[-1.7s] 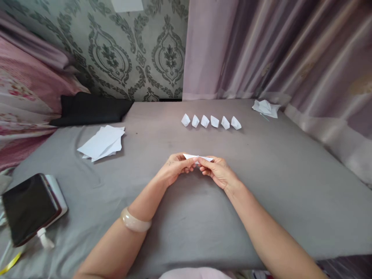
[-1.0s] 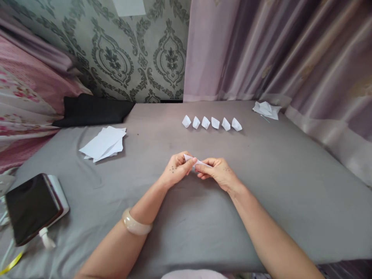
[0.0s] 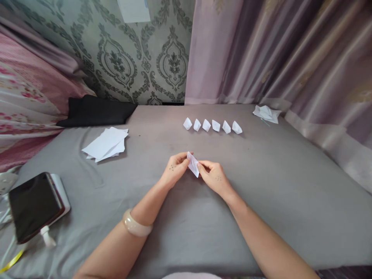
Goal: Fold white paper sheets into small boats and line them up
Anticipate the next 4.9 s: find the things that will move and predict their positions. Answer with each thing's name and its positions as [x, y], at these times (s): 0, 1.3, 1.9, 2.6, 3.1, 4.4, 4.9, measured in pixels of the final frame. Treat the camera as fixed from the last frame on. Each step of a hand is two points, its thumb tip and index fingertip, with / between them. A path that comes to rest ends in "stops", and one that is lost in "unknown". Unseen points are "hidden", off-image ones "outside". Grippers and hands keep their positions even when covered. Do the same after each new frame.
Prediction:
left hand: [193, 159]/[196, 155] [193, 162]/[198, 164] [190, 157]/[194, 154] [186, 156]/[191, 151] [187, 158]/[192, 154] [191, 169]/[194, 166] [192, 167]/[194, 164]
right hand: [197, 165]/[192, 163] [198, 168]/[196, 173] [195, 166]/[191, 170] [193, 174]/[188, 164] [197, 164]/[192, 163] [200, 166]/[196, 166] [198, 166]/[196, 167]

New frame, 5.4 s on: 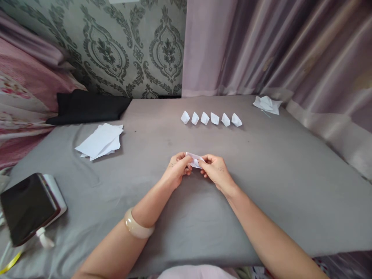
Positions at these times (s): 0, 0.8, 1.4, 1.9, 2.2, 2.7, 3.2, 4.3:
small white paper boat: [195, 160] [196, 159] [195, 161] [195, 161] [195, 161] [190, 157] [179, 149] [169, 115]
left hand: [194, 159]/[192, 160] [195, 162]/[196, 159] [192, 159]/[197, 160] [193, 160]/[198, 161] [193, 160]/[197, 161] [188, 155]/[190, 154] [181, 148]/[183, 148] [169, 138]/[172, 143]
right hand: [197, 160]/[196, 162] [199, 159]/[198, 160] [195, 163]/[195, 161] [195, 161]/[195, 161] [195, 162]/[195, 161] [197, 158]/[195, 154] [186, 160]/[182, 160] [175, 122]/[174, 122]

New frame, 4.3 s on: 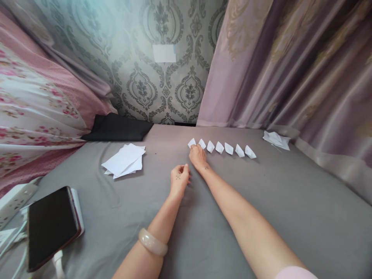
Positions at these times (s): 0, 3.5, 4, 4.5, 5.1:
right hand: [193, 149]/[191, 149] [207, 205]/[199, 196] stops

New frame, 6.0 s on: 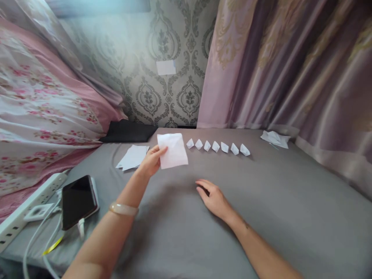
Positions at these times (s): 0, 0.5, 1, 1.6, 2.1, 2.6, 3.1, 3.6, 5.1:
white paper sheet: [173, 150] [209, 177] [209, 170] [205, 176] [206, 174] [205, 175] [205, 172] [204, 175] [205, 177]
left hand: [170, 149]/[170, 146] [202, 170]/[203, 175] [199, 174]/[200, 174] [193, 183]/[200, 183] [198, 178]/[195, 183] [196, 179]/[192, 182] [204, 188]/[210, 180] [196, 179]/[198, 177] [196, 181]/[202, 182]
right hand: [199, 186]/[195, 183] [215, 174]/[211, 176] [215, 178]/[212, 176] [217, 188]/[209, 186] [216, 180]/[217, 187] [215, 180]/[219, 187] [213, 184]/[205, 176] [214, 178]/[210, 170] [208, 188]/[211, 176]

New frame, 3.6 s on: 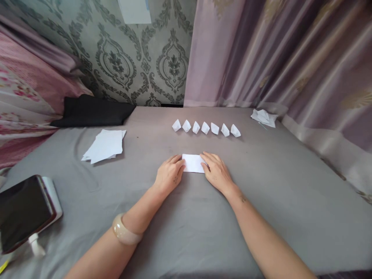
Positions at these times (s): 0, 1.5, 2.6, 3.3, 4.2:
left hand: [184, 166]/[186, 164] [185, 169]/[191, 169] [186, 166]/[185, 169] [185, 165]/[184, 171] [185, 165]/[183, 168]
right hand: [203, 163]/[200, 155] [198, 176]/[200, 162] [202, 164]/[201, 167] [200, 163]/[203, 169] [200, 163]/[204, 169]

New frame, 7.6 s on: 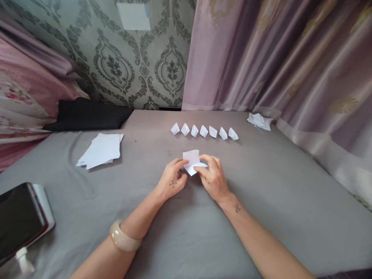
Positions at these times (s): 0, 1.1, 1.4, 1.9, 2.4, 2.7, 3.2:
left hand: [181, 174]/[190, 163] [185, 172]/[186, 173] [184, 170]/[185, 173] [184, 169]/[184, 173] [182, 169]/[183, 169] [181, 170]/[184, 169] [184, 169]/[192, 167]

